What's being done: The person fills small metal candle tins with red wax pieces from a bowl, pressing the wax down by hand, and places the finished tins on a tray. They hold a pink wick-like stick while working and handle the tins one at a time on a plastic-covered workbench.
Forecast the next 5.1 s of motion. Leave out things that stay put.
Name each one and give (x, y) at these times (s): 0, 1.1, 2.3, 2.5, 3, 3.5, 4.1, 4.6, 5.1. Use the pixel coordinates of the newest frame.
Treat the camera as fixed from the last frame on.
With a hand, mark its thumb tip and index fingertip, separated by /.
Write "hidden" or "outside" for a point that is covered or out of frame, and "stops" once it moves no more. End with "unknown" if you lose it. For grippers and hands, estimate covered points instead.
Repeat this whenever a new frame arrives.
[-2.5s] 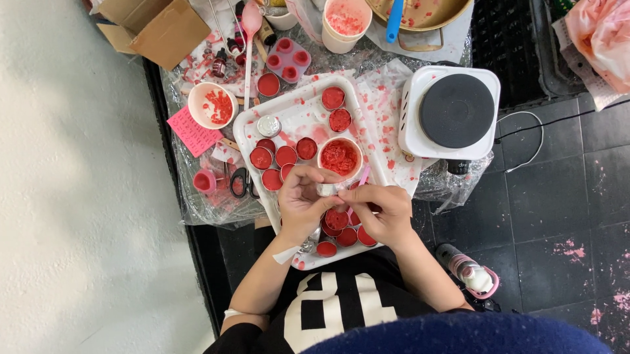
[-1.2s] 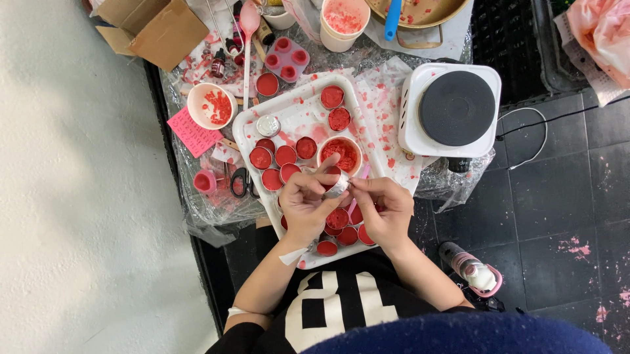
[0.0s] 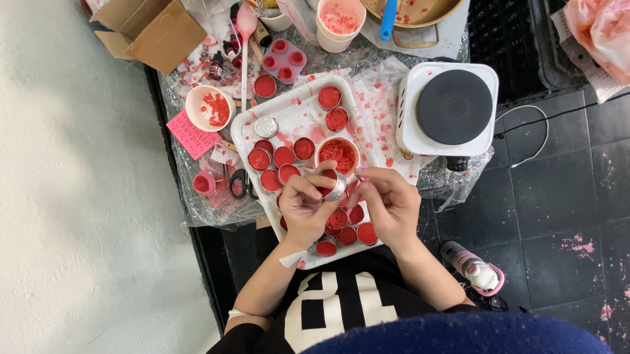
small metal tin of red wax: (332, 184) (339, 189) (288, 216) (288, 216) (277, 219) stops
small metal tin of red wax: (329, 97) (329, 97) (329, 97) (329, 97) (329, 97) (341, 112) (311, 94) (325, 119) (323, 121)
left hand: (338, 199)/(314, 195) (347, 203)/(325, 201) (300, 226)/(279, 219) (293, 221)/(282, 216) (324, 135)/(326, 114) (334, 128)/(346, 102) (321, 105)/(314, 73) (332, 136)/(323, 116) (333, 135)/(323, 118)
right hand: (364, 186)/(358, 174) (360, 194)/(355, 185) (338, 163)/(348, 155) (345, 163)/(350, 156) (369, 170)/(360, 155) (357, 175)/(356, 167) (343, 163)/(349, 160) (341, 126)/(338, 111) (338, 125)/(339, 115)

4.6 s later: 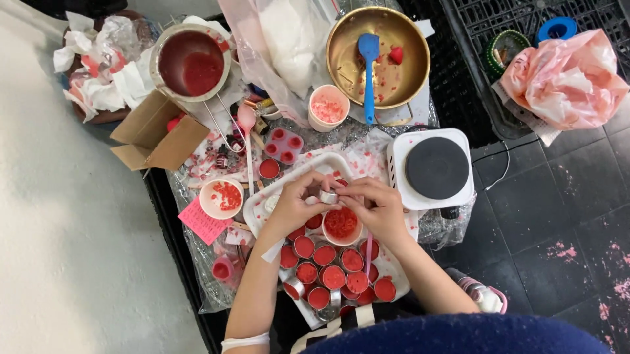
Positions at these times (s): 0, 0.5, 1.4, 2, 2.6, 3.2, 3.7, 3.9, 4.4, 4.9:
small metal tin of red wax: (328, 195) (326, 196) (320, 191) (321, 187) (327, 185) (328, 197) (331, 201) (329, 207) (331, 210) (335, 212)
left hand: (335, 207)/(325, 191) (337, 206)/(325, 193) (329, 198)/(319, 185) (327, 196)/(317, 183) (333, 193)/(327, 179) (329, 206)/(333, 187) (329, 212)/(338, 194) (332, 218)/(335, 200) (334, 221)/(336, 204) (336, 222)/(339, 206)
right hand: (344, 200)/(341, 188) (341, 200)/(343, 192) (346, 202)/(349, 196) (343, 222)/(341, 214) (347, 209)/(344, 199) (344, 211)/(346, 201) (350, 211)/(351, 206) (358, 207)/(354, 201) (354, 213)/(352, 205) (353, 212)/(349, 208)

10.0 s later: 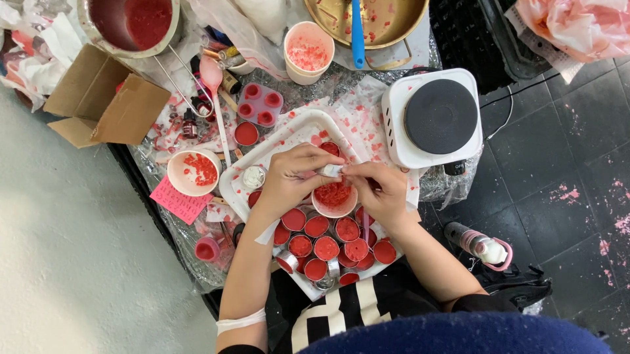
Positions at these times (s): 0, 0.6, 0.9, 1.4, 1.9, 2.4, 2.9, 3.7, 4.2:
small metal tin of red wax: (331, 170) (332, 172) (324, 166) (315, 168) (320, 175) (323, 176) (323, 180) (326, 176) (325, 174)
left hand: (334, 180)/(338, 159) (336, 183)/(342, 161) (332, 175)/(336, 151) (307, 168)/(323, 157) (318, 172)/(330, 162) (324, 170)/(329, 164) (321, 169)/(326, 165) (321, 166)/(328, 165) (324, 170)/(329, 152)
right hand: (351, 173)/(349, 169) (353, 179)/(350, 176) (354, 193)/(349, 186) (341, 202)/(341, 196) (350, 181)/(348, 171) (342, 176)/(339, 167) (341, 182)/(336, 174) (338, 184)/(336, 182) (353, 203)/(347, 198)

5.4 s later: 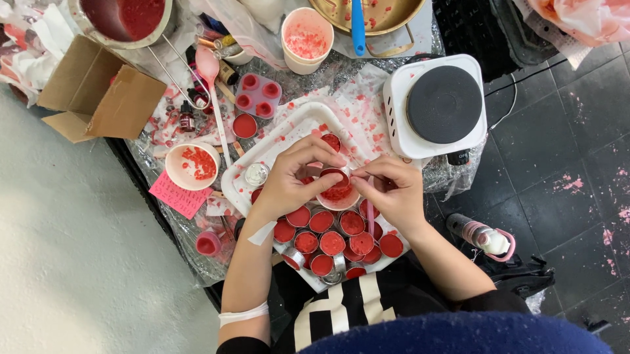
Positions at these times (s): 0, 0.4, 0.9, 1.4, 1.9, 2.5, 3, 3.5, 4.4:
left hand: (339, 179)/(340, 165) (339, 176)/(341, 163) (333, 175)/(335, 162) (335, 185)/(328, 166) (336, 186)/(330, 171) (333, 183)/(322, 170) (332, 185)/(327, 166) (336, 186)/(339, 169) (339, 184)/(341, 169)

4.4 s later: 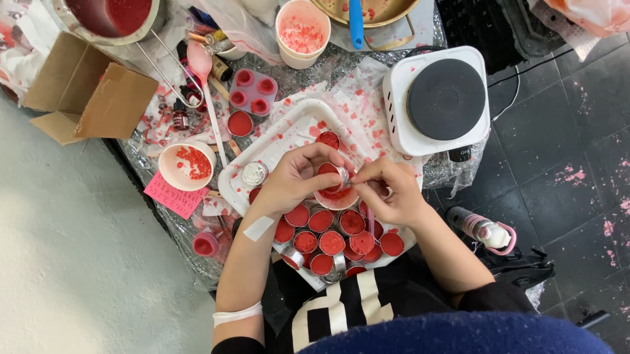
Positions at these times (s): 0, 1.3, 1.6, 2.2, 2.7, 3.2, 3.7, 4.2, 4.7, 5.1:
small metal tin of red wax: (334, 177) (301, 152) (301, 151) (331, 165) (331, 165) (326, 166) (329, 169) (330, 171) (323, 154) (326, 156)
left hand: (338, 180)/(339, 165) (295, 164)/(304, 129) (306, 169)/(300, 126) (329, 186)/(336, 149) (328, 184)/(343, 154) (335, 176)/(338, 163) (337, 180)/(344, 161) (341, 184)/(344, 164) (322, 167)/(331, 138) (313, 152)/(328, 145)
right hand: (359, 185)/(362, 181) (353, 174)/(354, 157) (350, 178)/(345, 155) (361, 171)/(364, 165) (349, 176)/(352, 170) (344, 174)/(344, 168) (346, 177)/(346, 172) (351, 175)/(353, 170) (346, 204)/(341, 196) (345, 197)/(342, 186)

